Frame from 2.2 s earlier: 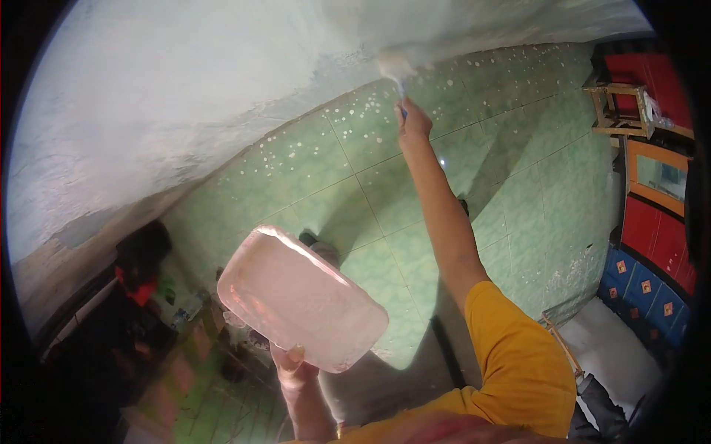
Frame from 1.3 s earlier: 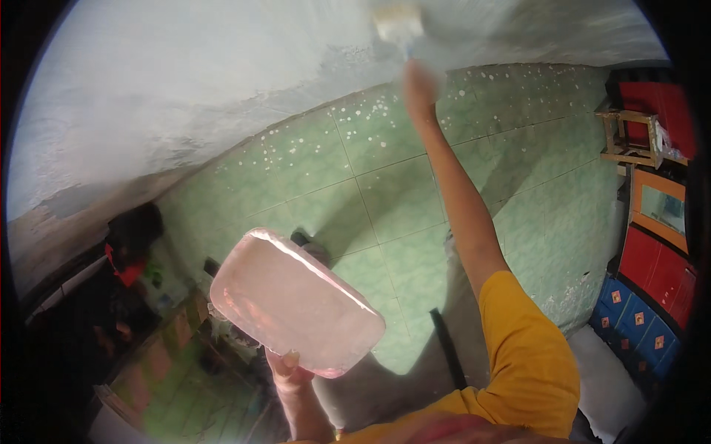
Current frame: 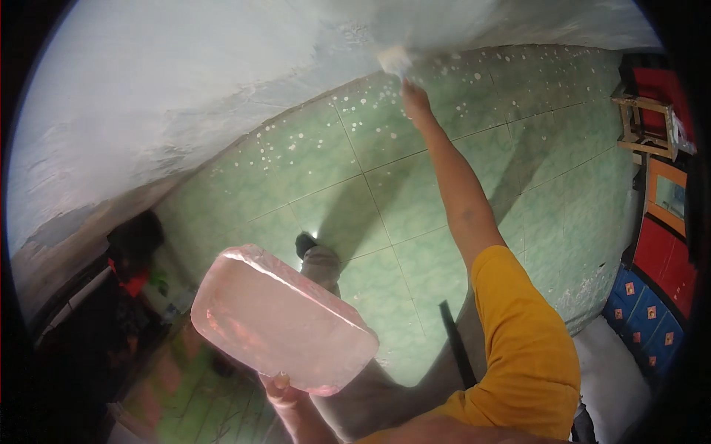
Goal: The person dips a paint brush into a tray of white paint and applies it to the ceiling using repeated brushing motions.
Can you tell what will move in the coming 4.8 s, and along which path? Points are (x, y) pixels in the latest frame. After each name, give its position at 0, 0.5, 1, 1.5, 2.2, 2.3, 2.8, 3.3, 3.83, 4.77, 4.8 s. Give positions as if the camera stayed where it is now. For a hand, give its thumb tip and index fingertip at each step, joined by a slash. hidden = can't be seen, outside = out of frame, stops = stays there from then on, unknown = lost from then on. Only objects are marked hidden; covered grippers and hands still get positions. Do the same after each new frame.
pink plastic paint tray: (284, 321) (278, 345) (286, 314) (276, 342) hidden hidden hidden hidden hidden (294, 327) (295, 327)
paint brush with blue handle: (400, 70) (427, 18) (405, 71) (469, 6) hidden hidden hidden hidden hidden (413, 39) (413, 41)
left hand: (282, 375)/(266, 331) (271, 405)/(258, 343) (277, 367)/(265, 326) (274, 409)/(252, 336) unknown
right hand: (402, 77)/(403, 88) (437, 45)/(427, 64) (410, 78)/(407, 89) (495, 51)/(477, 77) unknown

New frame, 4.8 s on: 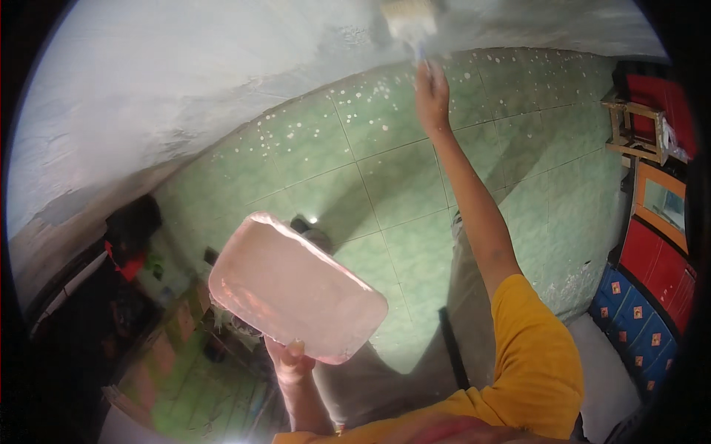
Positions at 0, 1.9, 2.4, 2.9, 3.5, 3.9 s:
pink plastic paint tray: (298, 289) hidden (267, 285) (262, 295) (269, 291) (267, 282)
paint brush with blue handle: (414, 40) (417, 14) (403, 64) (418, 45) (408, 61) (399, 74)
right hand: (418, 63)/(416, 64) (431, 43)/(421, 54) (408, 72)/(408, 76) (424, 53)/(421, 67) (411, 71)/(409, 77) (410, 73)/(410, 78)

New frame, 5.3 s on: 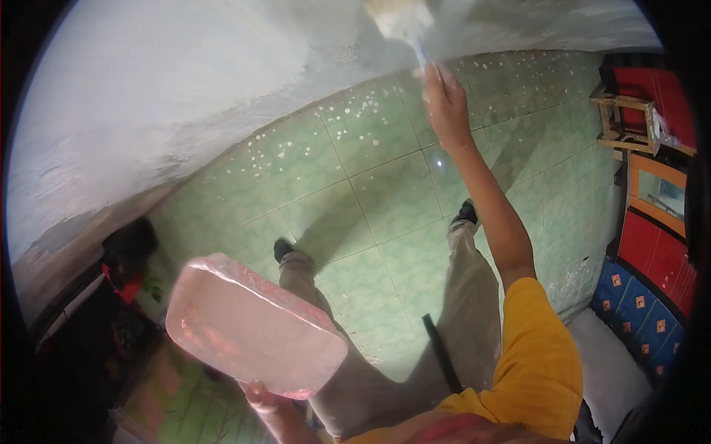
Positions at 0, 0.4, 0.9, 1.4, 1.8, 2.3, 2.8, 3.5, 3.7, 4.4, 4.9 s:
pink plastic paint tray: (256, 326) (250, 321) (250, 324) (251, 325) (253, 330) (253, 319) (246, 325) (234, 336) (243, 327) (164, 427) hidden
paint brush with blue handle: (413, 40) (382, 78) (383, 62) (369, 81) (372, 69) (371, 70) (366, 75) (369, 82) (365, 97) hidden hidden
right hand: (428, 68)/(420, 79) (388, 88)/(387, 94) (390, 78)/(388, 92) (376, 90)/(376, 96) (377, 77)/(374, 91) (374, 84)/(374, 91) (375, 77)/(372, 94) (375, 90)/(377, 101) (372, 91)/(372, 104) unknown

